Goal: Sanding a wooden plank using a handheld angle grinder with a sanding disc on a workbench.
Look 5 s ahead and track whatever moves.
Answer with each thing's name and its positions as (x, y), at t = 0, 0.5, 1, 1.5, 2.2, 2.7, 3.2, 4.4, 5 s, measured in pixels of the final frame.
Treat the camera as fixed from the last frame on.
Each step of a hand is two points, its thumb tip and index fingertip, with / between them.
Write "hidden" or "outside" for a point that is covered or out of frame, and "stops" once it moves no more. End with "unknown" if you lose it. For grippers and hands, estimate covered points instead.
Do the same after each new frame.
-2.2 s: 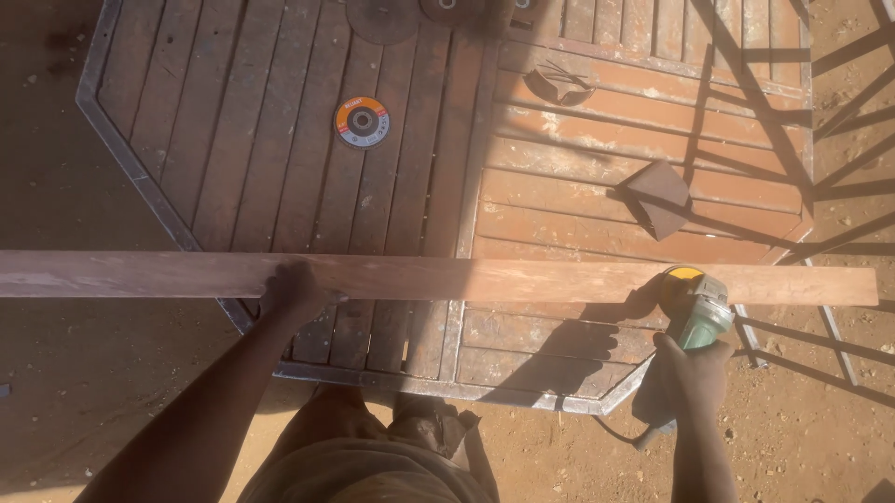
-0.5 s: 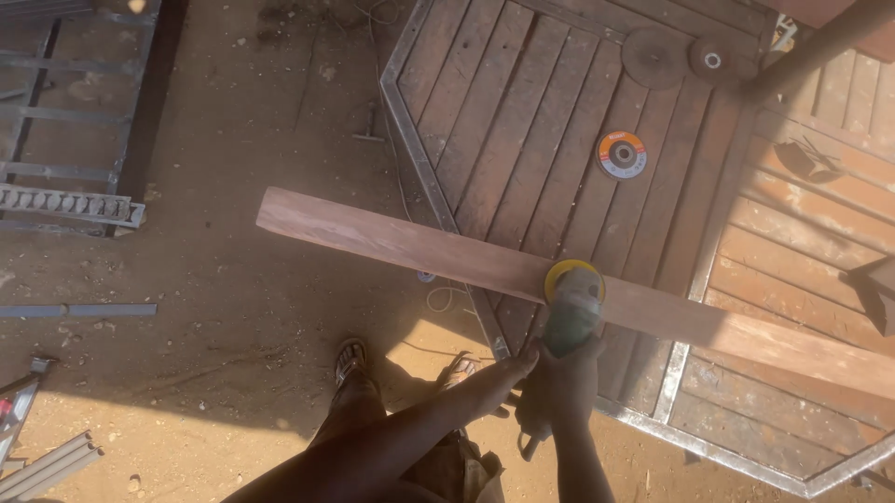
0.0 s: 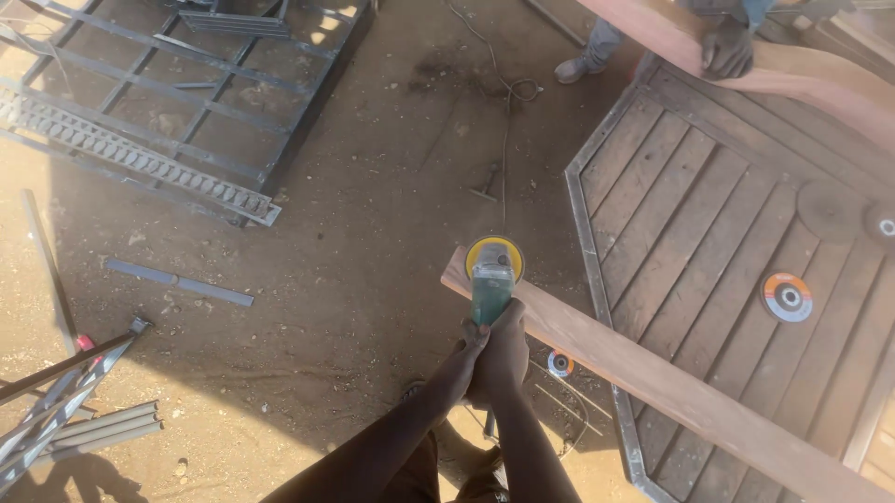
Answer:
green angle grinder with yellow sanding disc: (491, 293) (463, 298) (644, 419) (527, 344) outside outside outside outside outside
long straight wooden plank: (748, 435) (748, 435) (748, 435) (748, 435) (748, 435) (748, 435) (781, 441) (719, 435) (719, 436)
left hand: (492, 321)/(487, 333) (467, 333)/(471, 333) (566, 416)/(539, 413) (542, 388)/(522, 399) outside outside outside (775, 489)/(812, 462) (772, 481)/(813, 461)
right hand: (468, 326)/(504, 315) (440, 328)/(477, 322) (596, 425)/(641, 442) (516, 377)/(543, 368) outside outside outside outside outside

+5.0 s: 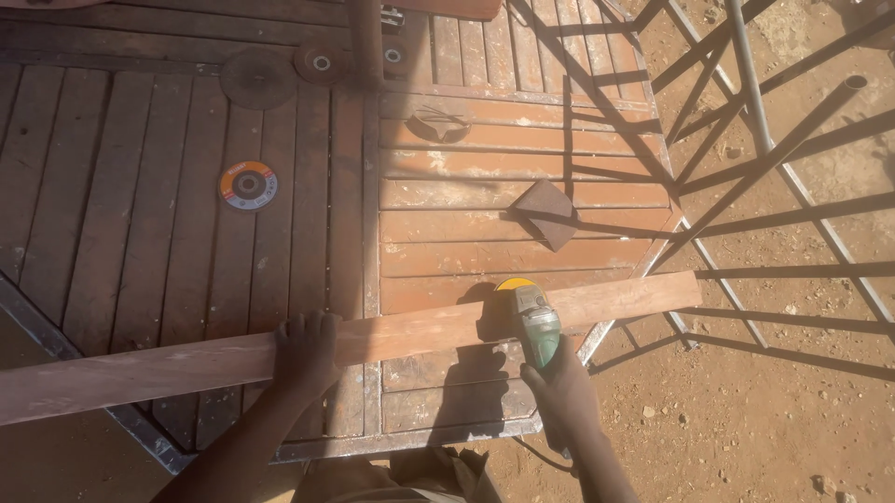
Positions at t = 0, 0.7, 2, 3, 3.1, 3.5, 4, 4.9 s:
green angle grinder with yellow sanding disc: (540, 335) (484, 366) (571, 368) (445, 381) (462, 370) (647, 334) (361, 379) (314, 402)
long straight wooden plank: (273, 355) (270, 359) (273, 355) (270, 361) (271, 357) (274, 359) (246, 359) (227, 370)
left hand: (326, 360)/(335, 323) (327, 360)/(331, 326) (323, 361)/(329, 332) (323, 358)/(329, 329) (323, 359)/(329, 333) (329, 364)/(331, 333) (244, 391)/(234, 341) (216, 390)/(211, 348)
right hand: (525, 369)/(551, 349) (485, 400)/(508, 374) (546, 398)/(576, 390) (454, 418)/(475, 378) (466, 412)/(486, 379) (613, 359)/(648, 360) (364, 427)/(378, 409) (330, 443)/(322, 430)

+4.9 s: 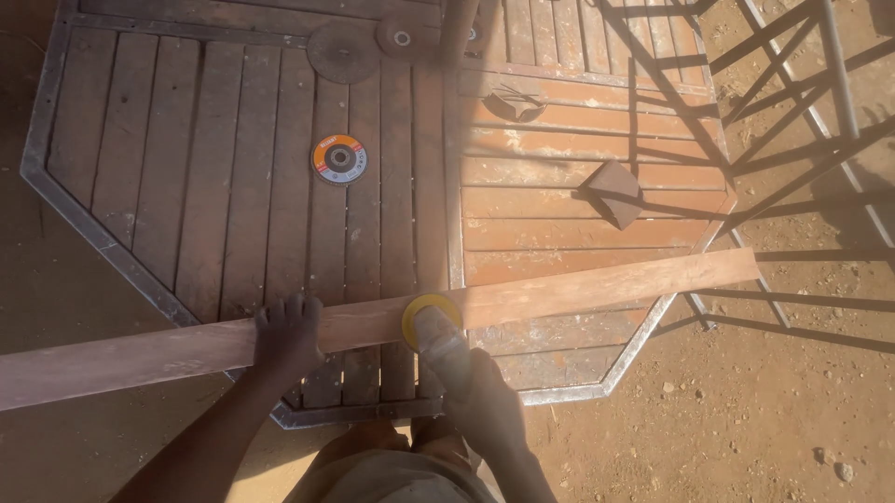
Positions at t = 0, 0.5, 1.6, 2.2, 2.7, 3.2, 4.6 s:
green angle grinder with yellow sanding disc: (447, 355) (689, 304) (624, 337) (712, 321) (716, 331) (636, 348) (641, 313)
long straight wooden plank: (319, 331) (359, 321) (401, 319) (416, 315) (419, 316) (420, 319) (433, 314)
left hand: (315, 349)/(313, 309) (365, 357)/(340, 304) (512, 272)/(502, 284) (521, 255)/(511, 270) (520, 250)/(512, 268) stops
right hand: (468, 390)/(456, 379) (662, 328)/(691, 324) (622, 367)/(638, 346) (691, 345)/(717, 341) (693, 355)/(718, 349) (639, 380)/(654, 350) (647, 345)/(665, 316)

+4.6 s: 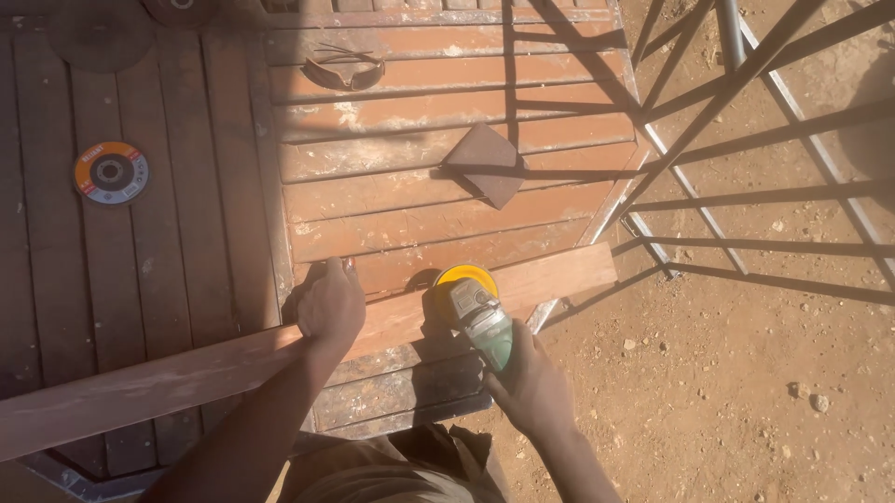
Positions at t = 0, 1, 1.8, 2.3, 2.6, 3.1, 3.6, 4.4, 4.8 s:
green angle grinder with yellow sanding disc: (488, 333) (548, 345) (566, 339) (533, 364) (644, 333) (505, 372) (473, 375) (548, 329) (541, 331)
long straight wooden plank: (210, 373) (227, 374) (241, 364) (232, 367) (229, 369) (232, 370) (208, 378) (224, 378) (229, 373)
left hand: (343, 266)/(342, 285) (413, 308)/(394, 308) (393, 263)/(388, 291) (390, 269)/(385, 297) (393, 270)/(387, 290) (380, 264)/(376, 276) (347, 247)/(358, 275) (381, 262)/(374, 271) (383, 263)/(375, 273)
right hand: (492, 373)/(517, 332) (539, 379)/(566, 355) (554, 375)/(579, 352) (533, 398)/(558, 361) (613, 362)/(645, 356) (505, 410)/(528, 373) (477, 416)/(501, 374) (538, 367)/(565, 343) (537, 369)/(561, 346)

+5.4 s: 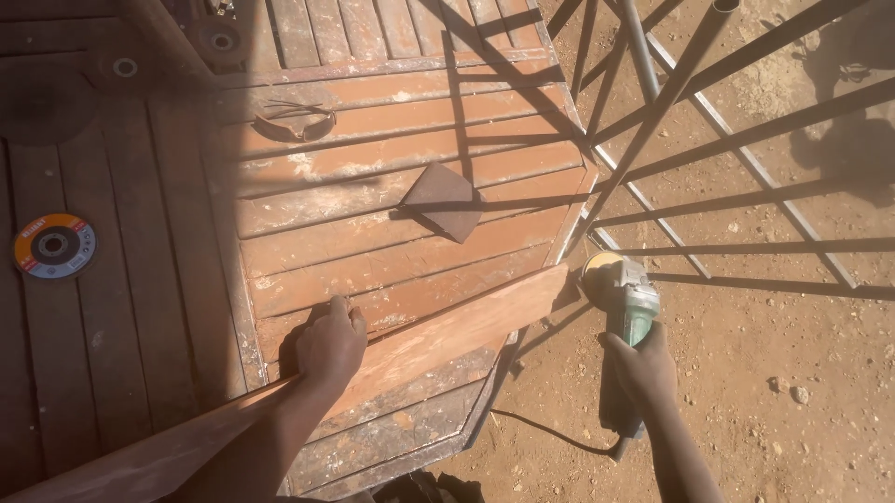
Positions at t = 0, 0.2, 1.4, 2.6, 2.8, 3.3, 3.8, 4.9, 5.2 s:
green angle grinder with yellow sanding disc: (633, 316) (508, 361) (312, 444) outside outside outside outside outside outside
long straight wooden plank: (210, 430) (205, 442) (114, 461) stops
left hand: (359, 312)/(352, 322) (352, 308)/(346, 321) (310, 471)/(319, 488) outside outside outside outside outside outside
right hand: (597, 339)/(634, 330) (504, 400)/(526, 360) outside/(325, 451) outside outside outside outside outside outside

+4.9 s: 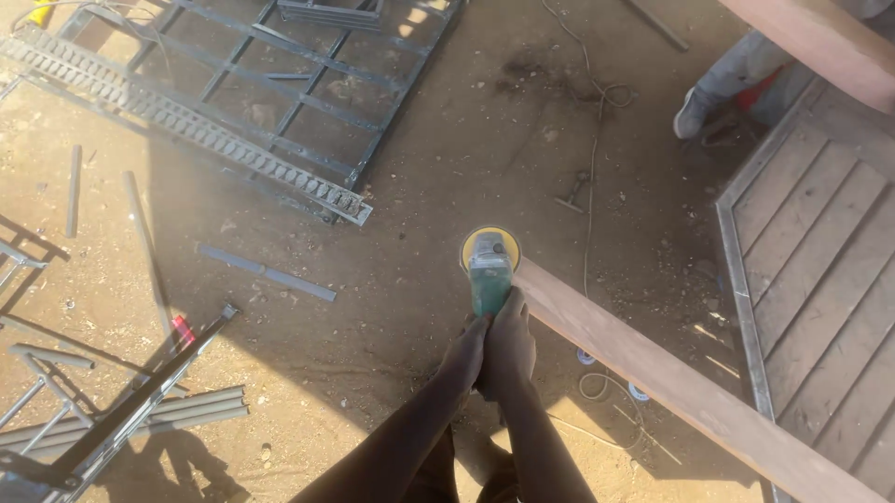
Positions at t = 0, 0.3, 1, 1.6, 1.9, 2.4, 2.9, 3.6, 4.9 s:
green angle grinder with yellow sanding disc: (489, 282) (533, 301) (697, 439) outside (720, 461) (548, 333) (550, 323) (539, 338) (537, 358)
long straight wooden plank: (783, 458) (783, 458) (778, 459) (792, 461) (804, 479) (820, 482) stops
left hand: (503, 313)/(494, 317) (511, 326)/(515, 334) (477, 265)/(452, 259) (494, 262)/(480, 296) (511, 267)/(517, 291) (478, 241)/(522, 278) (474, 240)/(518, 281) stops
right hand: (480, 324)/(516, 298) (490, 320)/(530, 321) (650, 448)/(678, 466) outside (676, 466)/(705, 478) (522, 358)/(556, 354) (513, 336)/(548, 341) (501, 354)/(537, 356) (506, 381)/(536, 381)

